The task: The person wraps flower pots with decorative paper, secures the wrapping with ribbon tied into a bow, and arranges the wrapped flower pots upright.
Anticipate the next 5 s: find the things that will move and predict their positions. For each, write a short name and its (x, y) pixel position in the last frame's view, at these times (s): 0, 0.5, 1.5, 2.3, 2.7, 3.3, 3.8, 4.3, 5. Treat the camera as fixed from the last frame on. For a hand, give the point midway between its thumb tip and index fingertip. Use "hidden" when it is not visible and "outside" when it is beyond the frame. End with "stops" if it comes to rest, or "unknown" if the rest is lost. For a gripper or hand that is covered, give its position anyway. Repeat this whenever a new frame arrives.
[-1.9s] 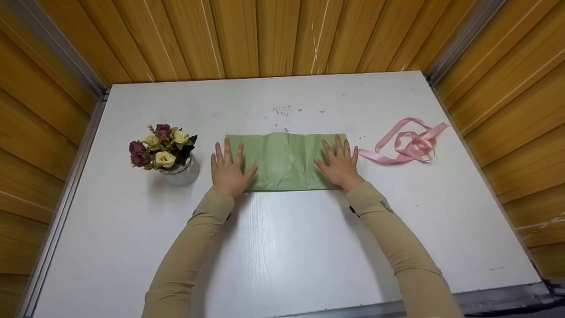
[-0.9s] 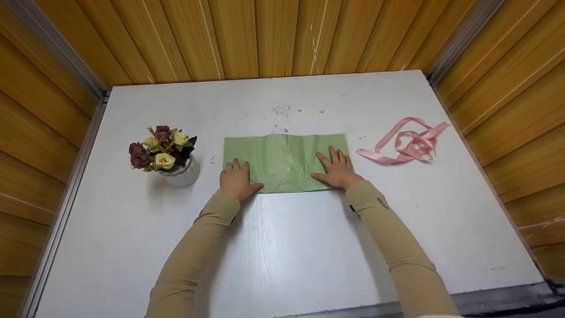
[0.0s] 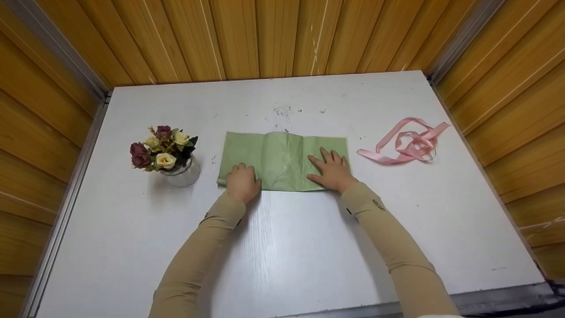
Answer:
green and tan wrapping paper: (284, 162) (283, 160) (282, 162) (284, 163) (285, 163) (282, 165) (284, 165) (292, 164) (311, 163)
left hand: (260, 181) (266, 182) (272, 179) (270, 177) (268, 175) (270, 185) (271, 189) (274, 186) (295, 194)
right hand: (313, 168) (310, 168) (309, 176) (313, 184) (311, 188) (304, 198) (297, 180) (302, 180) (322, 178)

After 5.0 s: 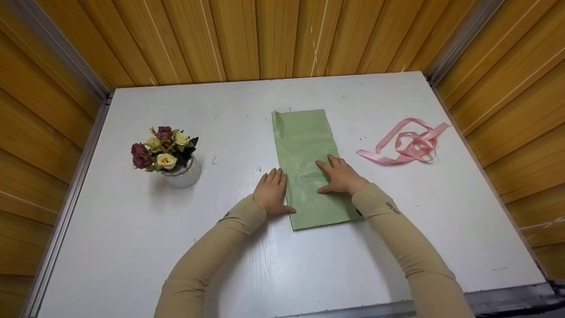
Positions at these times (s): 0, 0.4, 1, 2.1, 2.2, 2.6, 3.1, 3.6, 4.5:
green and tan wrapping paper: (312, 163) (321, 163) stops
right hand: (322, 179) (330, 178) (335, 171) (354, 159) (354, 160) (349, 160) (350, 159) (347, 151) (354, 146)

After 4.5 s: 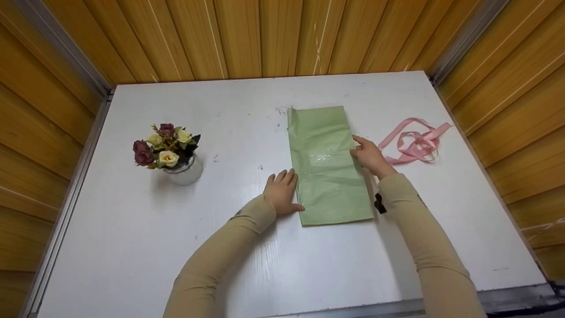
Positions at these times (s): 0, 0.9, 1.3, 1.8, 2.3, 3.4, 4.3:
green and tan wrapping paper: (325, 161) (326, 162) (323, 161) (322, 161) (322, 167) (306, 174) (290, 171)
right hand: (357, 145) (352, 140) (347, 138) (343, 136) (336, 133) (303, 141) (337, 173)

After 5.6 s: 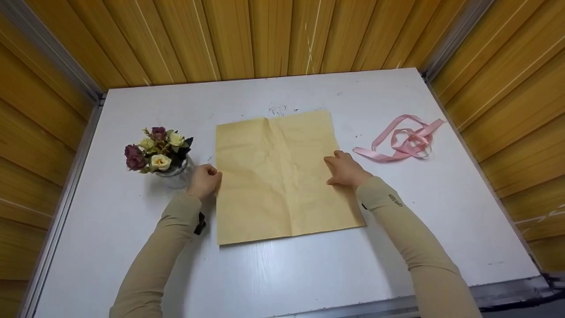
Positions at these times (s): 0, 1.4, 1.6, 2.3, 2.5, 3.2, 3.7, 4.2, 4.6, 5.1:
left hand: (222, 178) (238, 186) (238, 187) (237, 172) (233, 162) (180, 178) (168, 170) (171, 160) stops

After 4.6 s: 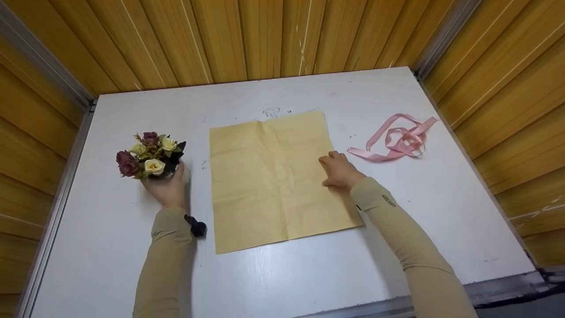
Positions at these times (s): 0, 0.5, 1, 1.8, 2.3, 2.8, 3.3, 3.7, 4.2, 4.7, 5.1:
white flower pot with roses: (158, 163) (159, 164) (159, 163) (175, 154) (216, 148) (248, 148) (267, 149) (271, 148) stops
left hand: (165, 164) (166, 164) (161, 163) (184, 156) (222, 150) (255, 151) (273, 152) (277, 151) (280, 153) (277, 158) (270, 167)

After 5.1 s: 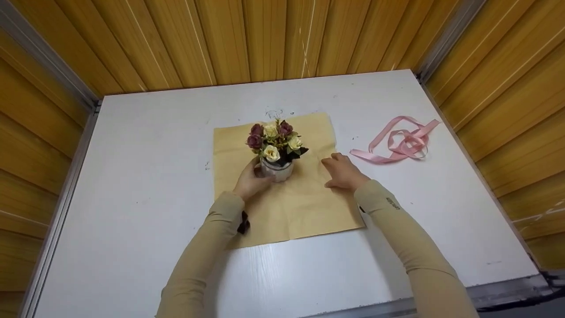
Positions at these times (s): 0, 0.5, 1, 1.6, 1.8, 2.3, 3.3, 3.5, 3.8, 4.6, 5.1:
white flower pot with roses: (276, 153) (276, 153) (276, 153) (276, 153) (276, 153) (276, 152) (276, 152) (281, 147) (288, 142) (314, 150) (320, 155)
left hand: (273, 168) (270, 169) (269, 169) (270, 169) (270, 169) (271, 169) (278, 170) (276, 165) (276, 157) (294, 156) (301, 162)
right hand: (329, 176) (329, 176) (327, 175) (294, 180) (286, 180) (277, 172) (271, 169) (272, 168) (280, 156) (311, 153) (317, 158)

